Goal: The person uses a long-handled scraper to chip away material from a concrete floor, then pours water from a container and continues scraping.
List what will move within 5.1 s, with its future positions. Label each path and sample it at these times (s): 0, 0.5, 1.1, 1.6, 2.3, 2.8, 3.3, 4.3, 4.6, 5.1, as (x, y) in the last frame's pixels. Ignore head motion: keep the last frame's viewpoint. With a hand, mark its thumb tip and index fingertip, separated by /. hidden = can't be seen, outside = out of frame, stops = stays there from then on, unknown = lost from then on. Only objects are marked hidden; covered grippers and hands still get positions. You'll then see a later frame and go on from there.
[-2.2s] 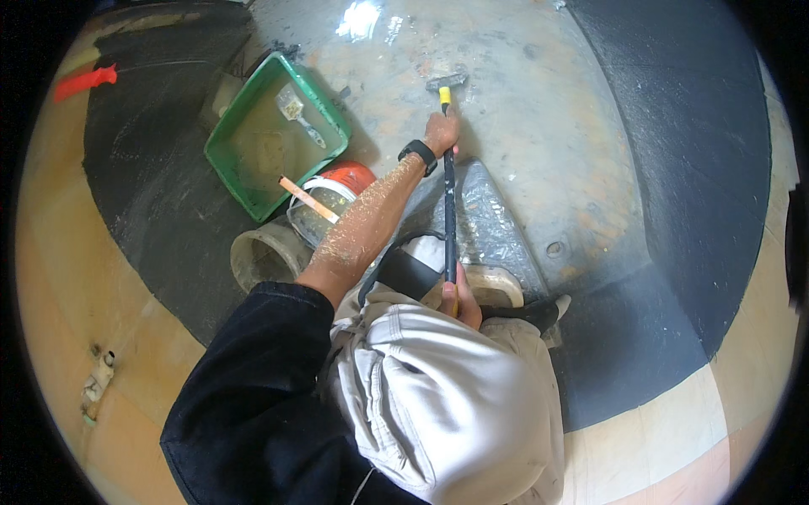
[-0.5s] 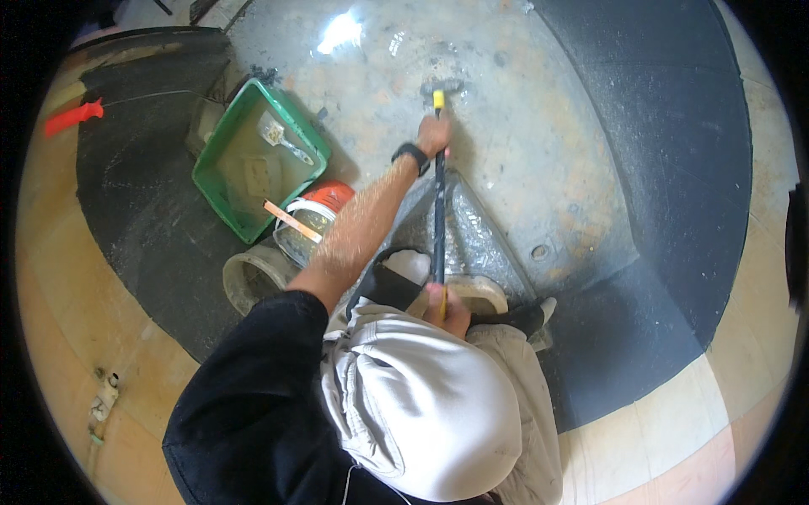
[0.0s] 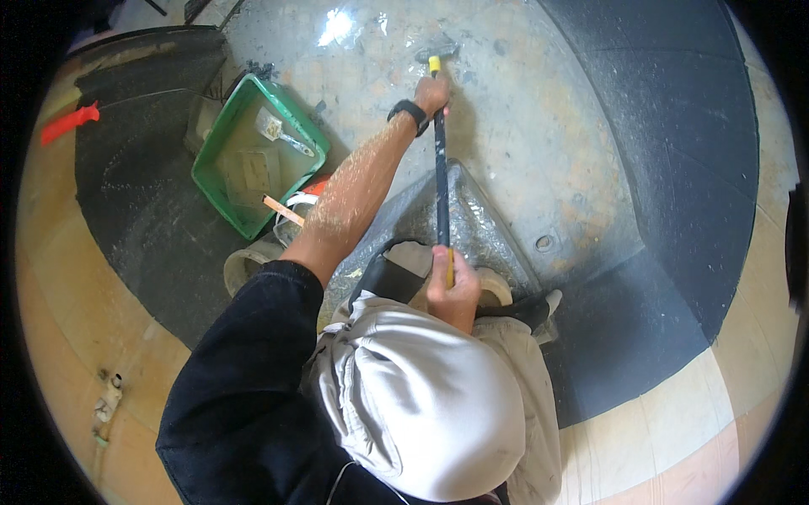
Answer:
black and yellow long-handled scraper: (441, 159) (452, 179) (441, 162) (451, 160) (452, 154) (461, 131) (471, 166) (451, 188) (452, 201) (432, 196)
left hand: (447, 96)/(446, 93) (457, 100)/(451, 95) (466, 92)/(459, 98) (457, 92)/(454, 76) (458, 87)/(458, 71) (463, 75)/(460, 68) (488, 90)/(483, 94) (465, 114)/(466, 120) (464, 120)/(465, 137) (393, 191)/(403, 203)
right hand: (439, 259)/(435, 266) (447, 266)/(443, 269) (450, 256)/(444, 257) (452, 243)/(445, 250) (453, 240)/(446, 245) (461, 225)/(454, 240) (468, 246)/(462, 247) (439, 280)/(435, 278) (443, 294)/(438, 292) (408, 246)/(412, 267)

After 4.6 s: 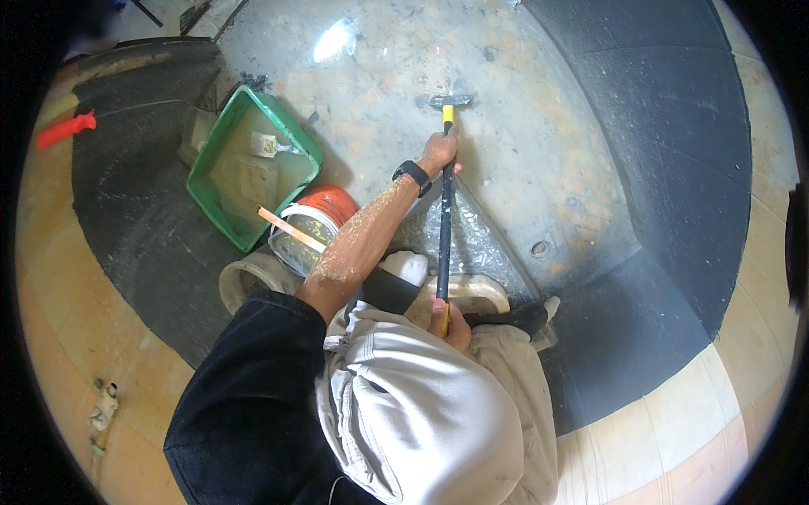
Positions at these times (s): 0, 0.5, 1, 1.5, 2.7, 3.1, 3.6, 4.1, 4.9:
black and yellow long-handled scraper: (446, 210) (426, 204) (352, 201) (332, 199) (390, 157) (385, 180) (400, 172) (385, 169) (378, 179)
left hand: (456, 128)/(457, 146) (387, 200)/(398, 212) (315, 260)/(326, 263) (280, 278)/(282, 265) (346, 227)/(343, 212) (321, 257)/(319, 247) (341, 252)/(335, 242) (333, 249)/(329, 240) (332, 258)/(328, 245)
right hand: (440, 302)/(434, 300) (403, 254)/(408, 276) (352, 186)/(372, 209) (365, 151)/(372, 152) (430, 100)/(431, 105) (409, 125)/(410, 128) (426, 112)/(433, 112) (421, 107)/(429, 106) (425, 117)/(430, 117)

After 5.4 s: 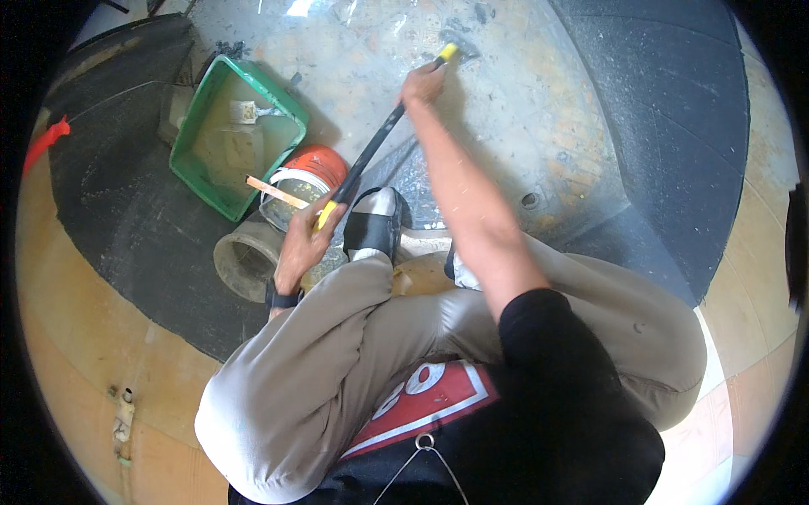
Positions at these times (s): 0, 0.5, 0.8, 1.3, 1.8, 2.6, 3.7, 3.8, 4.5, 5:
black and yellow long-handled scraper: (387, 126) (367, 110) (367, 128) (393, 101) (387, 83) (383, 106) (367, 143) (367, 139) (365, 129) (356, 138)
left hand: (338, 214)/(332, 202) (339, 201)/(333, 184) (337, 212)/(331, 198) (353, 188)/(344, 173) (353, 181)/(346, 168) (359, 200)/(355, 183) (329, 235)/(329, 221) (331, 230)/(329, 216) (317, 213)/(316, 202) (314, 221)/(311, 212)
right hand: (420, 67)/(425, 69) (405, 50)/(408, 50) (414, 58)/(420, 58) (428, 38)/(430, 41) (408, 26)/(414, 29) (413, 37)/(423, 35) (399, 77)/(411, 76) (401, 71)/(415, 71) (408, 67)/(416, 70) (406, 74)/(415, 78)

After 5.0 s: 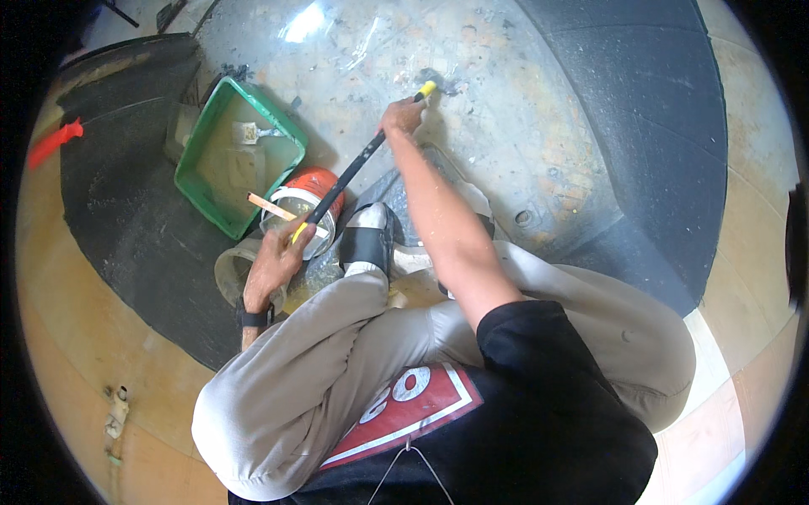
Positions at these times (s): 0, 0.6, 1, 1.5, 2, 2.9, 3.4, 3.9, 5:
black and yellow long-handled scraper: (364, 155) (394, 148) (349, 176) (376, 147) (342, 184) (324, 184) (425, 137) (496, 103) (528, 133)
left hand: (320, 230)/(318, 223) (341, 218)/(335, 205) (305, 255)/(303, 246) (337, 231)/(333, 220) (297, 259)/(296, 247) (275, 257)/(271, 245) (382, 216)/(379, 193) (450, 225)/(458, 198) (420, 80)/(417, 64)
right hand: (414, 97)/(423, 101) (439, 93)/(448, 98) (394, 115)/(403, 118) (404, 85)/(412, 90) (384, 121)/(393, 125) (372, 126)/(377, 132) (456, 67)/(460, 75) (467, 93)/(475, 95) (643, 173)/(636, 164)

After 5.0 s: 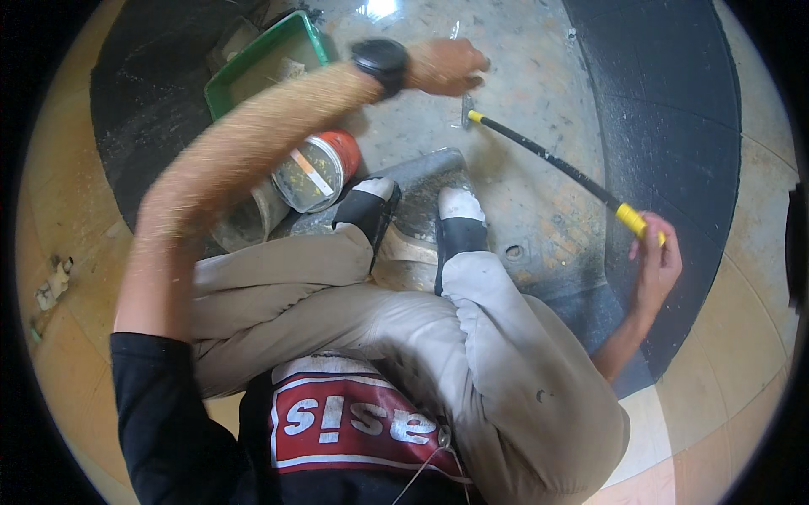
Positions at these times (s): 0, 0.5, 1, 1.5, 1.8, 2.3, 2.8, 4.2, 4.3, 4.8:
black and yellow long-handled scraper: (554, 160) (524, 173) (506, 181) (479, 156) (497, 174) (467, 150) (496, 176) (467, 131) (487, 149) (489, 140)
left hand: (474, 80)/(475, 66) (516, 141)/(509, 162) (517, 176)/(509, 180) (485, 187)/(480, 166) (495, 195)/(482, 174) (486, 188)/(478, 163) (487, 186)/(482, 166) (490, 108)/(488, 125) (487, 120)/(485, 137) (481, 107)/(487, 127)
right hand: (646, 226)/(642, 217) (593, 246)/(597, 227) (550, 258)/(551, 239) (520, 241)/(521, 224) (525, 253)/(528, 234) (515, 238)/(516, 218) (522, 251)/(524, 232) (525, 222)/(534, 190) (527, 238)/(536, 208) (534, 220)/(541, 196)

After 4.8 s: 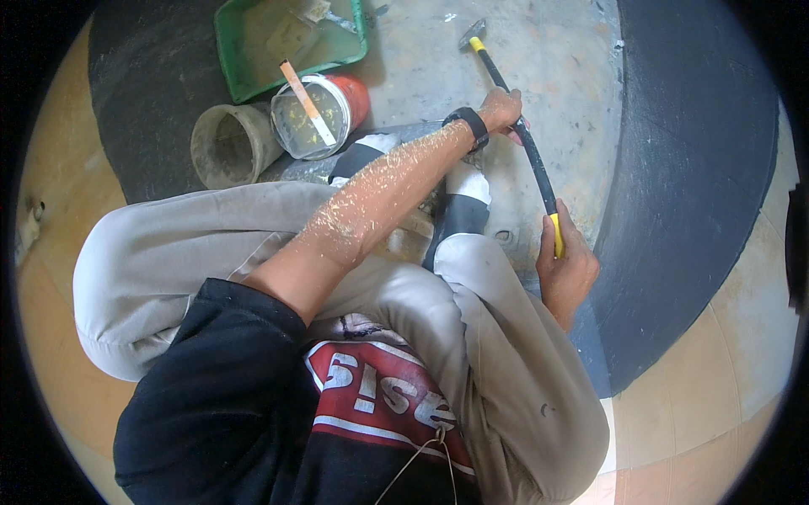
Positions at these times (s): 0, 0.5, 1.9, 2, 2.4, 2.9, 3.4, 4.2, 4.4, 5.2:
black and yellow long-handled scraper: (521, 130) (527, 123) (510, 117) (510, 135) (530, 182) (513, 143) (530, 115) (545, 124) (545, 122) (556, 90)
left hand: (518, 94)/(518, 115) (519, 75)/(523, 89) (508, 75)/(512, 88) (510, 93)/(514, 109) (527, 142)/(525, 166) (510, 102)/(509, 121) (528, 78)/(530, 96) (535, 88)/(535, 105) (537, 86)/(537, 102) (545, 63)/(550, 74)
right hand: (549, 225)/(562, 204) (556, 213)/(567, 189) (527, 212)/(539, 187) (530, 232)/(542, 207) (555, 284)/(567, 262) (531, 238)/(544, 216) (546, 213)/(559, 190) (595, 208)/(598, 188) (597, 208)/(602, 191) (625, 171)/(629, 159)

